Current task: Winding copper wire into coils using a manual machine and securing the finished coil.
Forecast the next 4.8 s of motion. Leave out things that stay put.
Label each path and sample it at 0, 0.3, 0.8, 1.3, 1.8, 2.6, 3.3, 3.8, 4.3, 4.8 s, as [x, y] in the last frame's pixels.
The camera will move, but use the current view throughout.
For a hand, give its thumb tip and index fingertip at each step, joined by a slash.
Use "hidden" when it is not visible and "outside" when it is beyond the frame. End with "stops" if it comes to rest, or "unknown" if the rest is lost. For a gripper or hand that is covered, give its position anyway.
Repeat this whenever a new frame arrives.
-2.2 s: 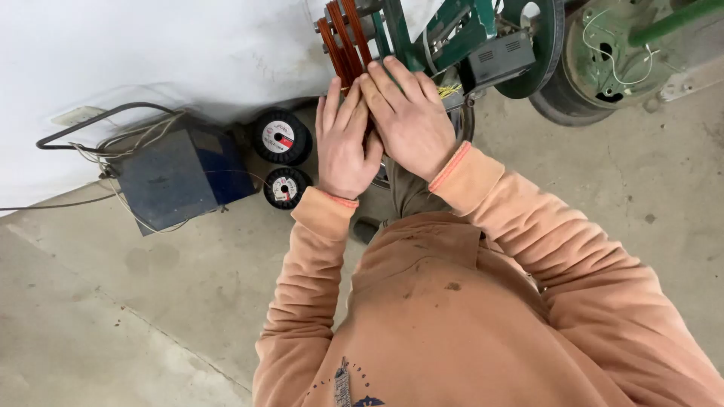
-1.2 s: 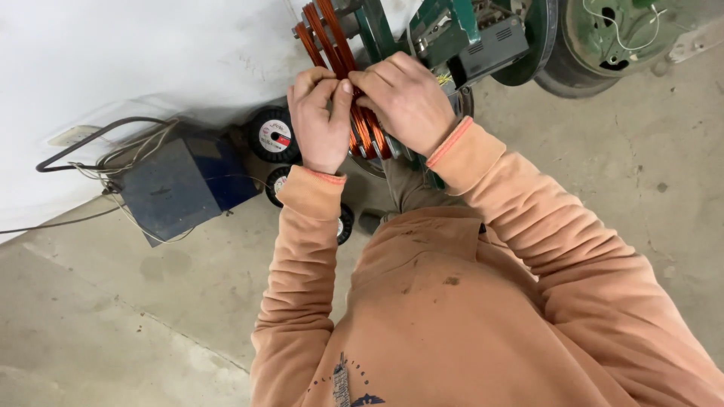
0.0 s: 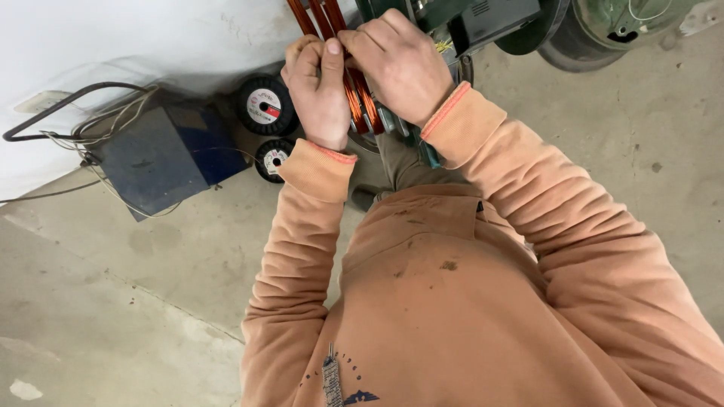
copper wire coils on winding form: [339, 54] [341, 56] [342, 59] [340, 58] [344, 62] [341, 55] [341, 57] [339, 52] [343, 72] [343, 72]
green metal winding arm: [398, 57] [398, 57] [398, 57] [398, 57] [398, 57] [398, 57] [398, 57] [398, 57] [386, 46] [386, 51]
left hand: [334, 44]/[335, 55] [333, 45]/[342, 56] [343, 64]/[341, 56] [341, 63]/[342, 58] [344, 64]/[345, 58] [347, 56]/[346, 47] [346, 67]/[328, 42] [354, 70]/[346, 46] [405, 343]/[429, 312] outside/[439, 397]
right hand: [361, 56]/[344, 35] [355, 59]/[346, 38] [357, 60]/[346, 40] [356, 59]/[345, 36] [357, 63]/[345, 37] [357, 54]/[334, 34] [355, 61]/[346, 33] [367, 59]/[349, 32] [385, 83]/[374, 55] [380, 90]/[380, 61]

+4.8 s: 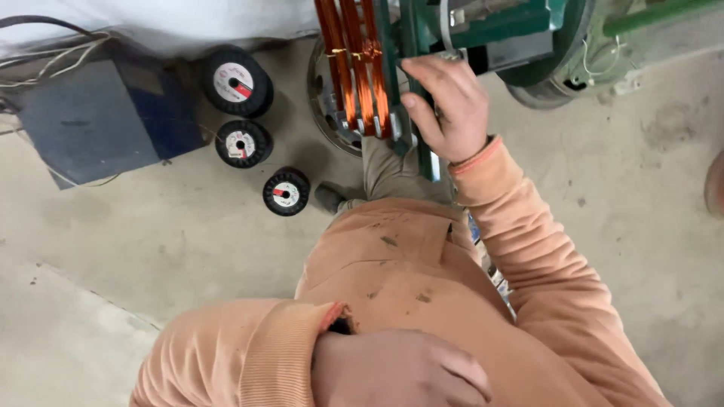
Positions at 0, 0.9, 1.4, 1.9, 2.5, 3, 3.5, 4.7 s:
copper wire coils on winding form: [353, 54] [353, 54] [353, 54] [353, 54] [353, 54] [345, 48] outside outside
green metal winding arm: [416, 57] [420, 75] [421, 99] [422, 85] [422, 85] [395, 79] [391, 86] [368, 87]
left hand: outside [501, 385]/[517, 346] unknown
right hand: [404, 94]/[410, 65] [415, 90]/[420, 62] [422, 95]/[438, 55] [474, 89]/[482, 62] [458, 105]/[434, 82] [424, 106]/[413, 118] [440, 129]/[435, 128] [446, 139]/[426, 123]

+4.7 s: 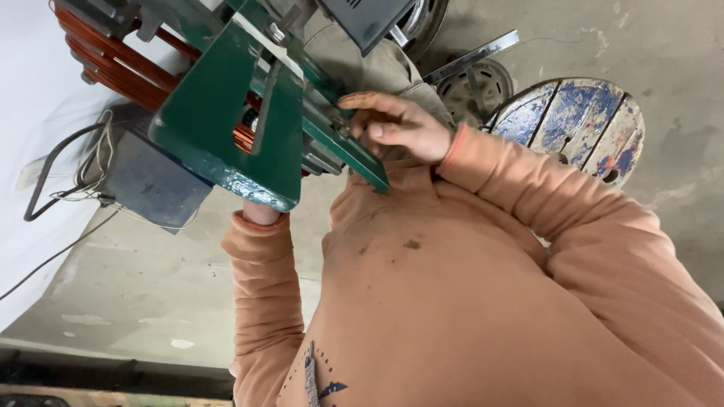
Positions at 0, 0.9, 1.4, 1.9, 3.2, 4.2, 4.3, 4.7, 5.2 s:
copper wire coils on winding form: [141, 74] [140, 77] [221, 124] [231, 117] [285, 119] [285, 119] [285, 119] [285, 119] [280, 132]
green metal winding arm: [271, 107] [277, 108] [319, 108] [328, 104] [363, 102] [363, 102] [363, 102] [363, 102] [353, 114]
loose copper wire end: hidden [427, 54] [388, 100] [390, 95] [263, 147] [278, 137] [269, 136] hidden hidden
left hand: [295, 192]/[283, 152] [294, 183]/[275, 131] [294, 203]/[276, 143] [297, 204]/[287, 135] [244, 164]/[248, 177] [256, 164]/[252, 163] [254, 160]/[249, 160] [215, 213]/[219, 211] [221, 204]/[224, 169]
right hand: [377, 128]/[352, 110] [430, 44]/[426, 51] [394, 108]/[400, 103] [393, 103]/[400, 100] [397, 100]/[404, 97] [394, 96]/[396, 86] [394, 98]/[397, 87] [391, 94]/[388, 82] [412, 89]/[415, 87]

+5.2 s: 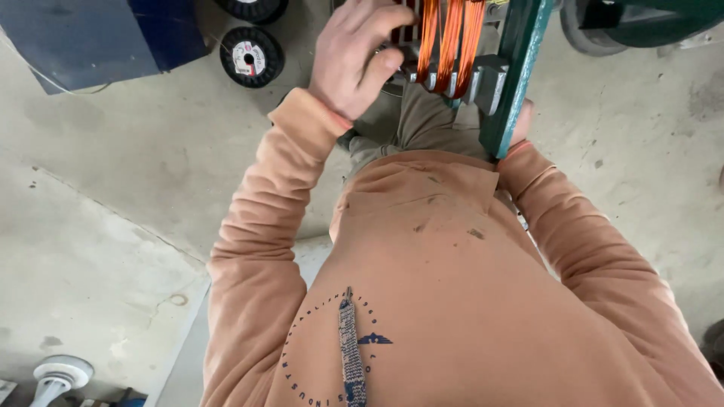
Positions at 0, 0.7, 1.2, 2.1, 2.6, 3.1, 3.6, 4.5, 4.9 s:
green metal winding arm: [518, 70] [508, 93] stops
loose copper wire end: hidden [221, 25] [401, 55] [356, 97] [364, 121] [389, 22] [363, 73] [389, 54] [411, 81]
left hand: [389, 55]/[394, 28] [225, 25]/[235, 59] [395, 56]/[394, 43] [307, 148]/[316, 158] [333, 194]/[335, 193] [339, 21]/outside [325, 85]/[316, 94] [367, 40]/[352, 49] [402, 90]/[394, 101]
right hand: [487, 98]/[489, 98] [490, 97]/[490, 87] [490, 93]/[489, 87] [505, 86]/[493, 96] [505, 86]/[493, 98] [506, 89]/[491, 98] [504, 86]/[490, 96] [500, 84]/[490, 92] [496, 85]/[488, 93]

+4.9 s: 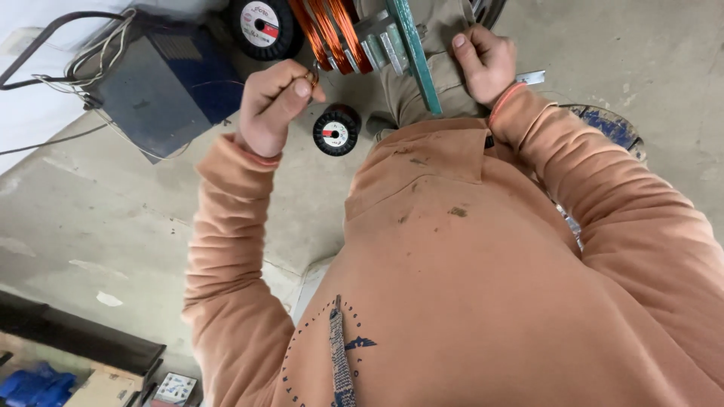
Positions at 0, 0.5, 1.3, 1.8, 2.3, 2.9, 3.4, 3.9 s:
loose copper wire end: [315, 72] [321, 62] [319, 64] [311, 62] [308, 69] [306, 60] [305, 54] [317, 61]
left hand: [303, 84]/[313, 95] [328, 57]/[333, 44] [326, 77]/[332, 54] [309, 61]/[320, 50] [294, 65]/[298, 66] [284, 78]/[294, 72] [287, 78]/[298, 60] [286, 74]/[297, 69]
right hand: [458, 37]/[459, 49] [462, 38]/[464, 47] [461, 38]/[464, 45] [425, 82]/[430, 65] [321, 81]/[298, 60] [314, 77]/[310, 53] [309, 59]/[307, 46] [318, 60]/[322, 50]

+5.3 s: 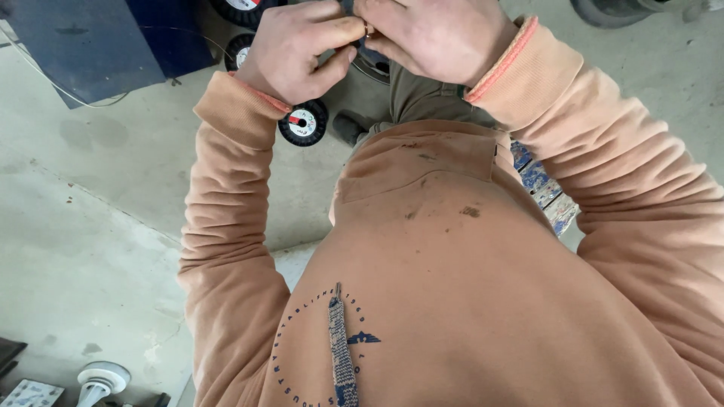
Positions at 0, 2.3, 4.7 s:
left hand: [346, 51]/[357, 34] [361, 73]/[356, 41] [366, 56]/[376, 53]
right hand: [374, 39]/[376, 15] [365, 55]/[374, 38] [369, 54]/[382, 35]

